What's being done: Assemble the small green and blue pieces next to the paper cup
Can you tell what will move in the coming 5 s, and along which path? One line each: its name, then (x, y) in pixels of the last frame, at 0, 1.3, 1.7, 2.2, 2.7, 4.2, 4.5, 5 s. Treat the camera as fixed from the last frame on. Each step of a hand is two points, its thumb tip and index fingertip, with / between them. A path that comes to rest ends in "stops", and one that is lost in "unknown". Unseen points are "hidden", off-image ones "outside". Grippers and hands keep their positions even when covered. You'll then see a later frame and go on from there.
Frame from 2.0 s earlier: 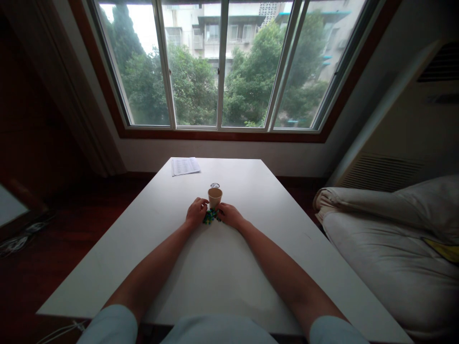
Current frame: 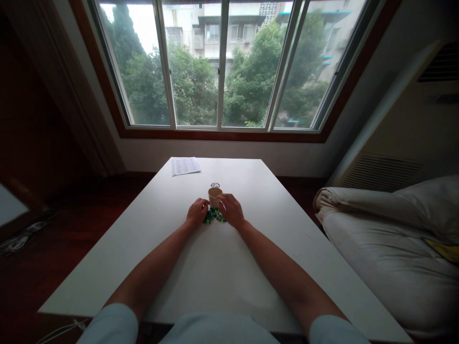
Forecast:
left hand: (207, 206)/(210, 205) (207, 209)/(209, 209) (207, 209)/(209, 209) (207, 209)/(209, 209) (207, 209)/(209, 209) (212, 222)/(211, 209) (216, 223)/(213, 211) (213, 215)/(211, 209)
right hand: (221, 203)/(216, 198) (218, 206)/(220, 210) (218, 216)/(218, 212) (218, 219)/(220, 212) (219, 224)/(222, 216) (226, 218)/(228, 209) (220, 222)/(224, 211) (221, 213)/(224, 210)

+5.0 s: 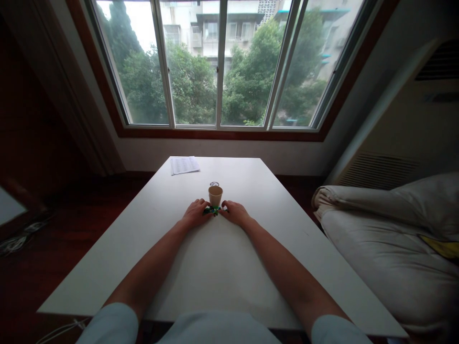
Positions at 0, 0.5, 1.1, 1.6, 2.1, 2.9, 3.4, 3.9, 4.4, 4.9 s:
left hand: (212, 214)/(211, 208) (203, 206)/(203, 206) (201, 207)/(203, 207) stops
right hand: (221, 212)/(223, 208) (224, 214)/(224, 209) (224, 209)/(222, 211) (224, 207)/(224, 208) (224, 203)/(222, 204) (217, 203)/(214, 193) (215, 207)/(213, 195) (222, 204)/(221, 193) stops

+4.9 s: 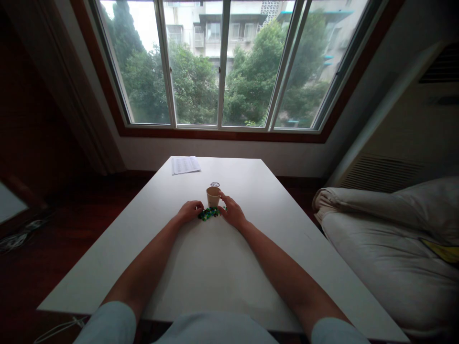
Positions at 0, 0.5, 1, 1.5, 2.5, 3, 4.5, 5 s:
left hand: (201, 210)/(204, 211) (204, 205)/(205, 205) (206, 201)/(205, 203) (208, 212)/(209, 211) (208, 210)/(210, 211) (207, 205)/(208, 207) (208, 202)/(209, 203) (208, 202)/(208, 202)

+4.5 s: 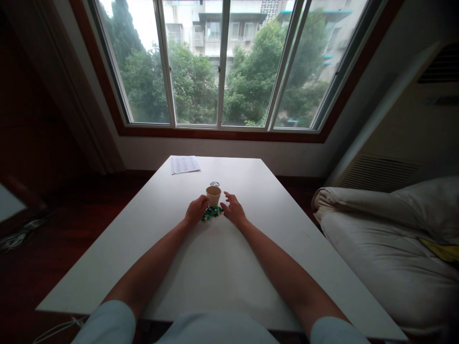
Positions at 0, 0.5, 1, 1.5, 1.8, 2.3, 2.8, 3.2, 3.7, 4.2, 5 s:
left hand: (207, 202)/(209, 203) (208, 201)/(207, 201) (205, 193)/(205, 191) (212, 202)/(215, 192) (213, 206)/(217, 193) (211, 204)/(214, 194) (207, 203)/(210, 194) (206, 202)/(209, 196) (208, 207)/(209, 209) stops
right hand: (223, 204)/(224, 192) (223, 204)/(224, 193) (223, 204)/(224, 193) (223, 204)/(224, 193) (224, 202)/(223, 197) (220, 208)/(223, 205) (221, 211)/(225, 209) (222, 210)/(224, 211) (222, 212)/(222, 210) stops

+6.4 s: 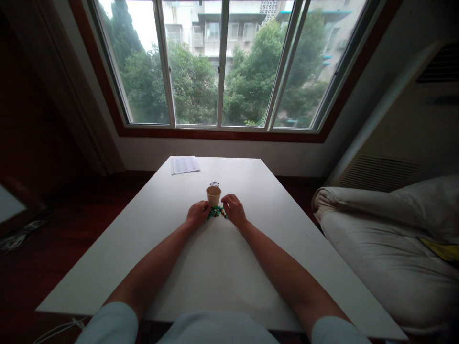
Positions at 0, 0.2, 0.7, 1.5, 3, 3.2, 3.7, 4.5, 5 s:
right hand: (226, 203)/(221, 204) (226, 202)/(220, 202) (221, 204)/(217, 193) (222, 202)/(221, 195) (221, 209)/(223, 210) stops

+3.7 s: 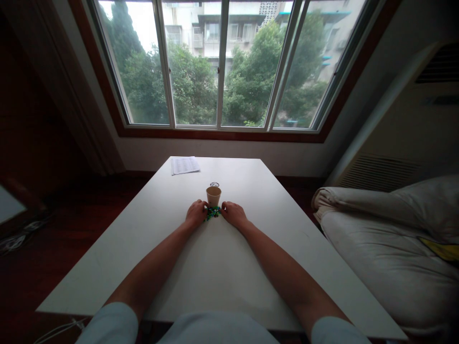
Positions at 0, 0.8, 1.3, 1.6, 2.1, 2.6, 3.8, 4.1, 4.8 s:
left hand: (205, 210)/(209, 207) (204, 210)/(210, 207) (205, 210)/(211, 207) (205, 208)/(211, 206) (208, 207)/(212, 203) (209, 206)/(211, 206) (208, 204)/(212, 194) stops

